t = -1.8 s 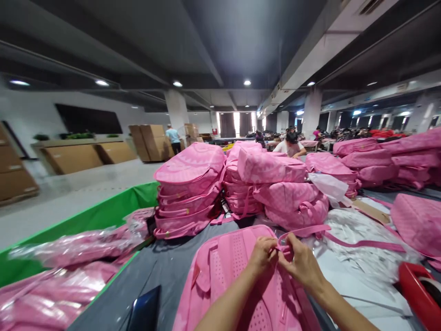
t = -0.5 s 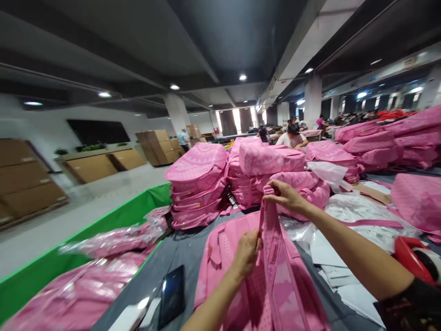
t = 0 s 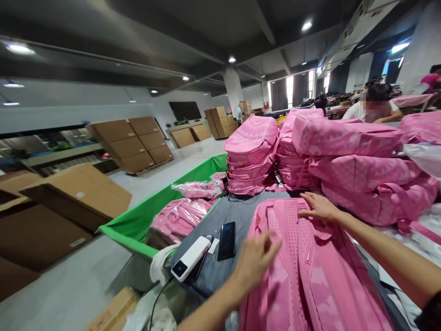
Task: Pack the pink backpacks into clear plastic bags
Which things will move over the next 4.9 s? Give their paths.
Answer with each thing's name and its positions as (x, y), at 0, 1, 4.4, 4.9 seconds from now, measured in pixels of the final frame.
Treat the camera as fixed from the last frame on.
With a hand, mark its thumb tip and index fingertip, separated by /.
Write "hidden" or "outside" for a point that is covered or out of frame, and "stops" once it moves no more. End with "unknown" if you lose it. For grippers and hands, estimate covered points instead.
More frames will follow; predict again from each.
pink backpack: (310, 271) (300, 279) hidden (287, 268)
left hand: (283, 241)/(278, 239) (277, 210)/(278, 214) unknown
right hand: (296, 214)/(297, 198) (298, 211)/(301, 213) unknown

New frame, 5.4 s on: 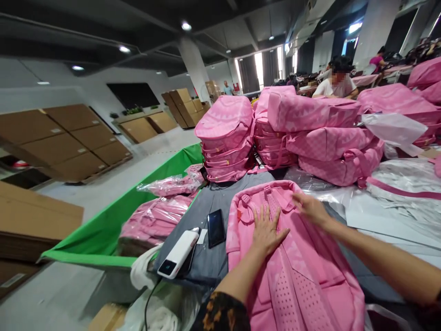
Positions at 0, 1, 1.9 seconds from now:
pink backpack: (286, 257) (281, 240) (289, 263)
clear plastic bag: (320, 190) hidden (251, 244)
left hand: (286, 227)/(277, 207) (288, 228)/(278, 207) (242, 260)/(252, 272)

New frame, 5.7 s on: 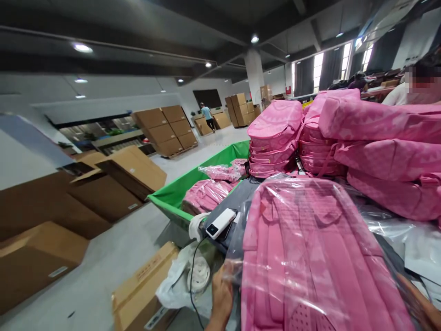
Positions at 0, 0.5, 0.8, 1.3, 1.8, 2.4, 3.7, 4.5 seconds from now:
pink backpack: (314, 262) (314, 262) (314, 262) (299, 213) (304, 215) stops
clear plastic bag: (310, 244) (309, 241) (308, 239) (306, 235) stops
black and red hang tags: hidden hidden hidden (321, 303) (339, 299) (354, 324) outside outside
white tissue paper sheet: hidden hidden hidden outside (380, 289) outside (374, 322) (368, 330)

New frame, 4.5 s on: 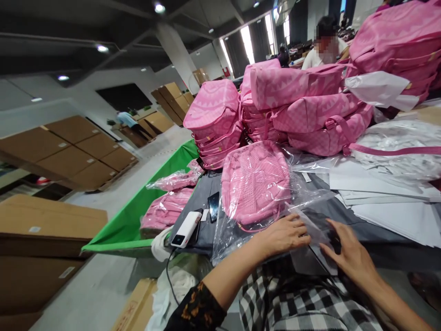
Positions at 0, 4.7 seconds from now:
left hand: (306, 241)/(304, 240) (273, 228)/(278, 219)
right hand: (323, 240)/(322, 228) (296, 209)/(285, 201)

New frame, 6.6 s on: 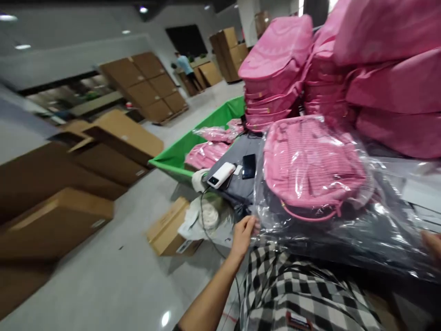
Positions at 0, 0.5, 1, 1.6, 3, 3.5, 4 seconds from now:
clear plastic bag: (318, 188) (315, 187) (315, 178) (312, 175) (299, 177) stops
left hand: (255, 214)/(258, 223) (240, 212)/(240, 207) (245, 221)/(253, 221) (308, 214)/(297, 198) (309, 200)/(295, 204) (310, 201)/(295, 204) (314, 202)/(299, 203)

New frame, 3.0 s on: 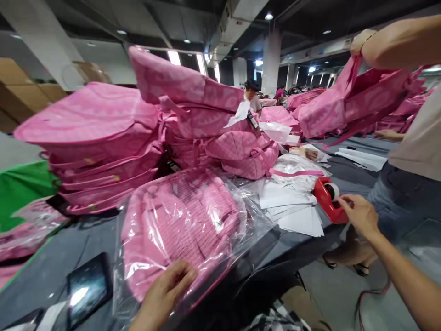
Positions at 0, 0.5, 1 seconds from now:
strip of clear tape: (338, 197) (342, 201) (331, 230)
right hand: (337, 199)/(338, 200) (339, 199)/(344, 205) (325, 221)/(337, 235)

